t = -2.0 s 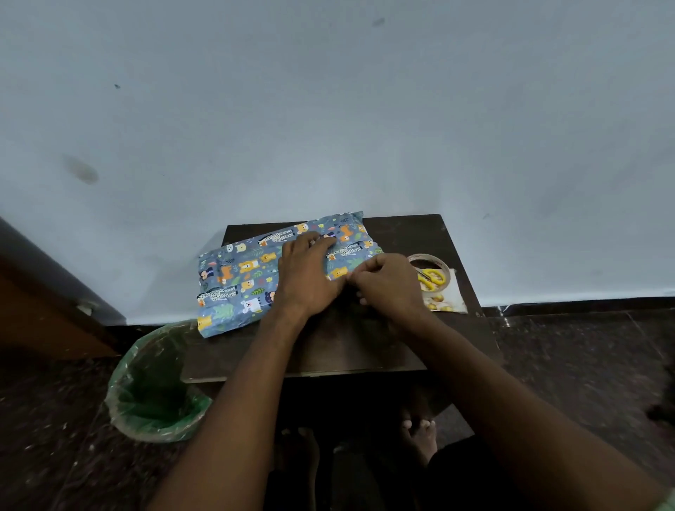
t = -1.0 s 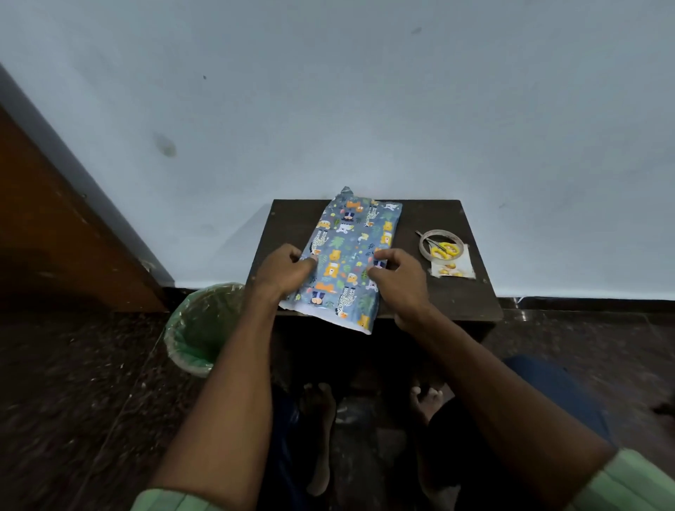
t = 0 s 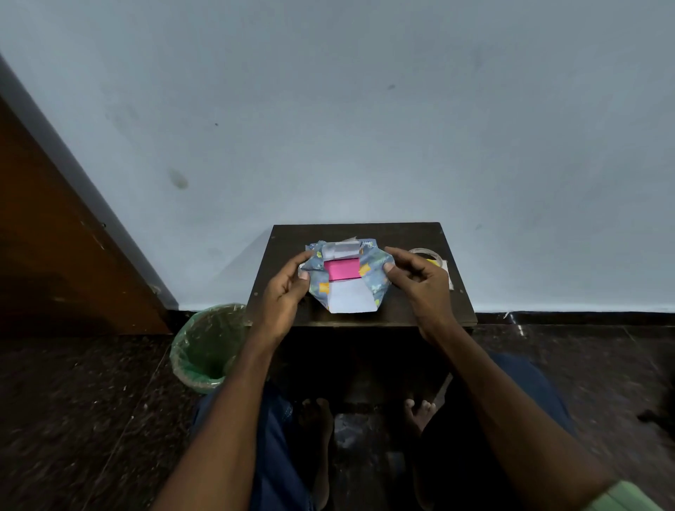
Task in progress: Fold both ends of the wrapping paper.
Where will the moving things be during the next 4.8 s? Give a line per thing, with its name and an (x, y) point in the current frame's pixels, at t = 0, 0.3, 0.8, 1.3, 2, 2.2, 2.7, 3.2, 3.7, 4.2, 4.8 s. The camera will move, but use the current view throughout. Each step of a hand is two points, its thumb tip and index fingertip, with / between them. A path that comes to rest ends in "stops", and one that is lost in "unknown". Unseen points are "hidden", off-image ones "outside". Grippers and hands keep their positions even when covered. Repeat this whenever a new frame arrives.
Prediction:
left hand: (308, 273)/(313, 255) (319, 278)/(319, 258) (325, 278)/(325, 260) (322, 280)/(326, 263) (328, 274)/(338, 260) (327, 279)/(339, 261) (345, 274)/(351, 272) (338, 279)/(345, 265) (334, 287)/(352, 275) (346, 278)/(348, 264) (339, 285)/(352, 268)
right hand: (388, 266)/(388, 251) (377, 274)/(385, 261) (379, 275)/(377, 264) (379, 277)/(373, 263) (374, 273)/(373, 261) (373, 275)/(371, 263) (372, 272)/(367, 260) (373, 270)/(368, 263) (379, 274)/(370, 267) (374, 278)/(377, 261) (380, 275)/(374, 264)

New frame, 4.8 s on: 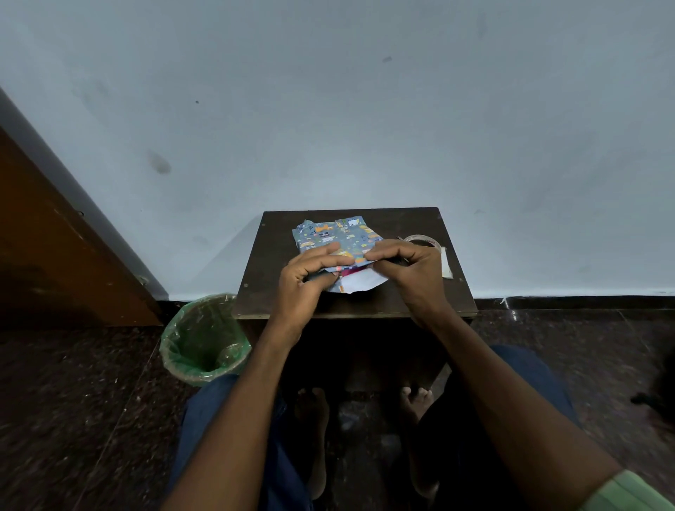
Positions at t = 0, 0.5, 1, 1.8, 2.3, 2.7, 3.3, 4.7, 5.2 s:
left hand: (333, 276)/(346, 259) (328, 276)/(347, 256) (340, 264)/(342, 250) (325, 272)/(343, 255) (337, 265)/(334, 249) (339, 269)/(336, 253) (326, 264)/(331, 249) (373, 292)/(369, 265) (390, 281)/(375, 259)
right hand: (376, 265)/(370, 254) (383, 262)/(376, 252) (383, 262)/(373, 252) (379, 254)/(372, 247) (373, 258)/(368, 253) (363, 263)/(366, 251) (371, 259)/(370, 244) (405, 239)/(370, 241) (409, 243)/(380, 246)

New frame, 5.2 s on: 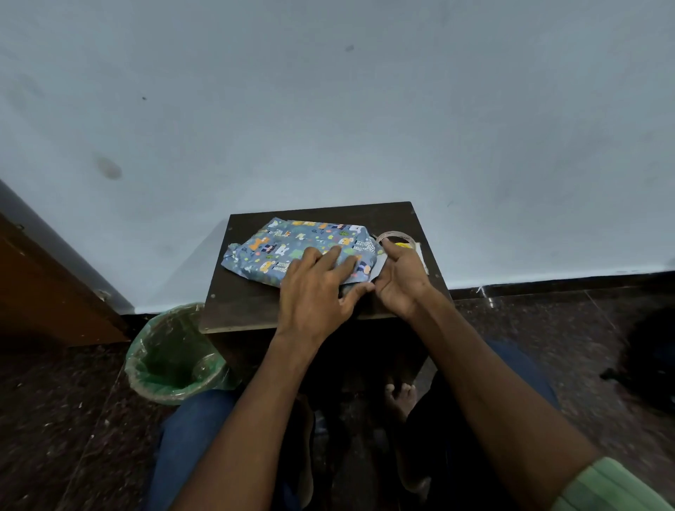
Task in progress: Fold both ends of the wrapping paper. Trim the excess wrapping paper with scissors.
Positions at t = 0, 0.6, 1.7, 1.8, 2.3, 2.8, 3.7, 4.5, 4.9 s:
yellow-handled scissors: (400, 245) (400, 245) (400, 245) (400, 245) (400, 245) (400, 245) (365, 229) (352, 225) (370, 239)
roll of tape: (395, 243) (393, 244) (384, 230) (382, 233) (378, 228) (380, 223) (385, 213) (380, 232) (378, 235)
left hand: (365, 283)/(348, 261) (375, 289)/(354, 255) (377, 259)/(357, 251) (376, 260)/(357, 251) (375, 259)/(356, 250) (376, 261)/(357, 251) (365, 235)/(364, 247) (346, 237)/(347, 258) (358, 246)/(362, 240)
right hand: (382, 242)/(353, 246) (408, 254)/(396, 248) (406, 231)/(398, 228) (402, 233)/(398, 234) (386, 232)/(385, 234) (394, 228)/(387, 232) (390, 238)/(379, 236) (396, 230)/(393, 226) (370, 242)/(363, 241)

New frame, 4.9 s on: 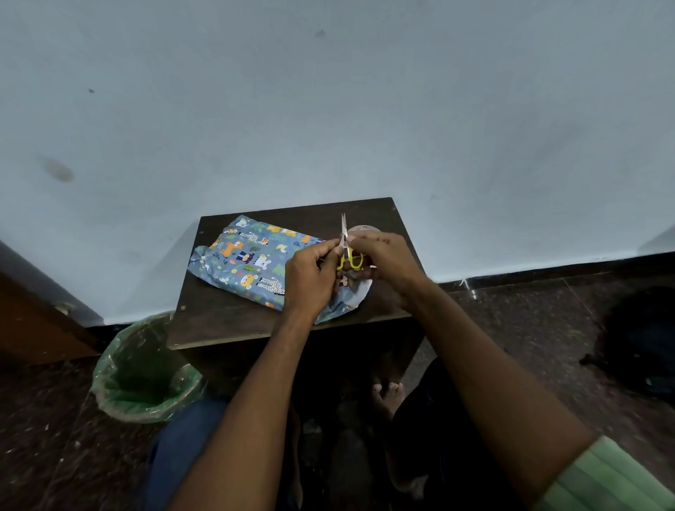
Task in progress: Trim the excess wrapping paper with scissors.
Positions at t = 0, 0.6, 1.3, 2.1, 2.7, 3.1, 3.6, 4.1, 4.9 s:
gift box in blue patterned wrapping paper: (276, 266) (278, 267) (280, 267) (281, 270) (271, 249) (271, 253) (270, 255) (274, 262) (272, 262)
yellow-handled scissors: (347, 248) (369, 278) (360, 242) (359, 242) (369, 241) (354, 247) (401, 227) (363, 235) (372, 256)
left hand: (338, 248)/(342, 242) (332, 331)/(334, 266) (329, 330)/(323, 263) (317, 335)/(320, 267) (267, 292)/(275, 243) (271, 279)/(266, 239) (286, 277)/(276, 245) (306, 291)/(299, 269) (298, 288)/(298, 247)
right hand: (350, 244)/(343, 244) (369, 286)/(369, 284) (354, 247)/(351, 246) (350, 246)/(350, 249) (359, 241)/(356, 242) (340, 254)/(333, 248) (391, 240)/(391, 219) (355, 236)/(341, 232) (359, 245)/(345, 237)

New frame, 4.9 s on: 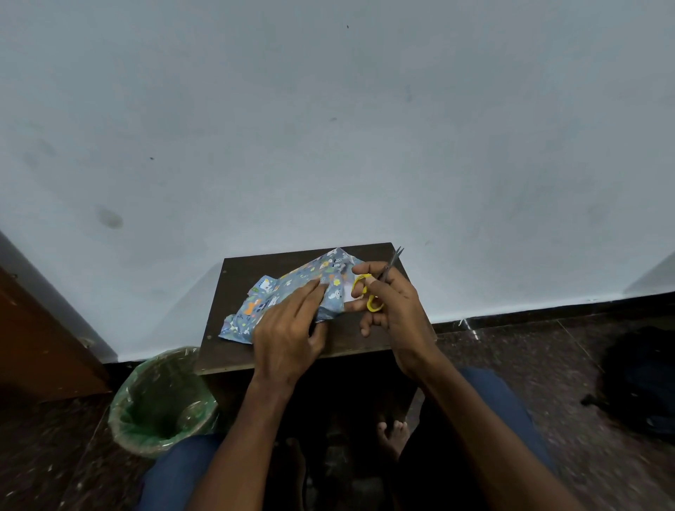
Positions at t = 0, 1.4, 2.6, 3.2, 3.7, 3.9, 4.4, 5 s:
gift box in blue patterned wrapping paper: (292, 294) (309, 296) (300, 295) stops
yellow-handled scissors: (379, 282) (397, 290) (391, 324) (374, 333) (376, 326) stops
left hand: (314, 316)/(316, 281) (337, 317)/(350, 284) (338, 304)/(365, 284) (337, 312)/(361, 288) (335, 310)/(355, 289) stops
right hand: (366, 278)/(355, 272) (399, 289)/(386, 283) (381, 324)/(385, 324) (368, 334)/(370, 344) stops

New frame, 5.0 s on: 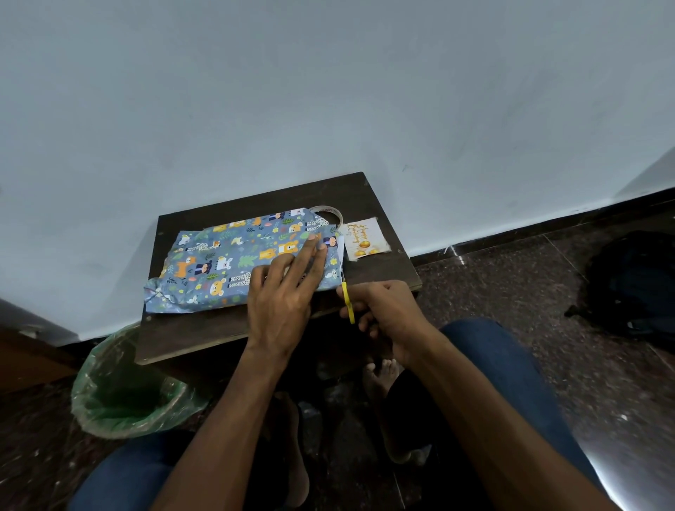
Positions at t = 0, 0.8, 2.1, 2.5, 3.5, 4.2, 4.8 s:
gift box in blue patterned wrapping paper: (244, 261) (244, 262) (243, 262) (243, 263) (222, 258) (239, 282) (237, 293)
yellow-handled scissors: (344, 282) (345, 286) (341, 281) (341, 284) (352, 231) (344, 256) (356, 264)
left hand: (292, 274)/(315, 243) (294, 275)/(315, 246) (292, 276)/(312, 245) (290, 282)/(311, 245) (252, 298)/(276, 262) (273, 237)/(306, 193) (300, 269)/(306, 265)
right hand: (340, 289)/(342, 305) (344, 296)/(343, 303) (345, 293)/(341, 299) (348, 297)/(340, 299) (336, 240)/(339, 228) (330, 268)/(313, 267) (349, 270)/(346, 265)

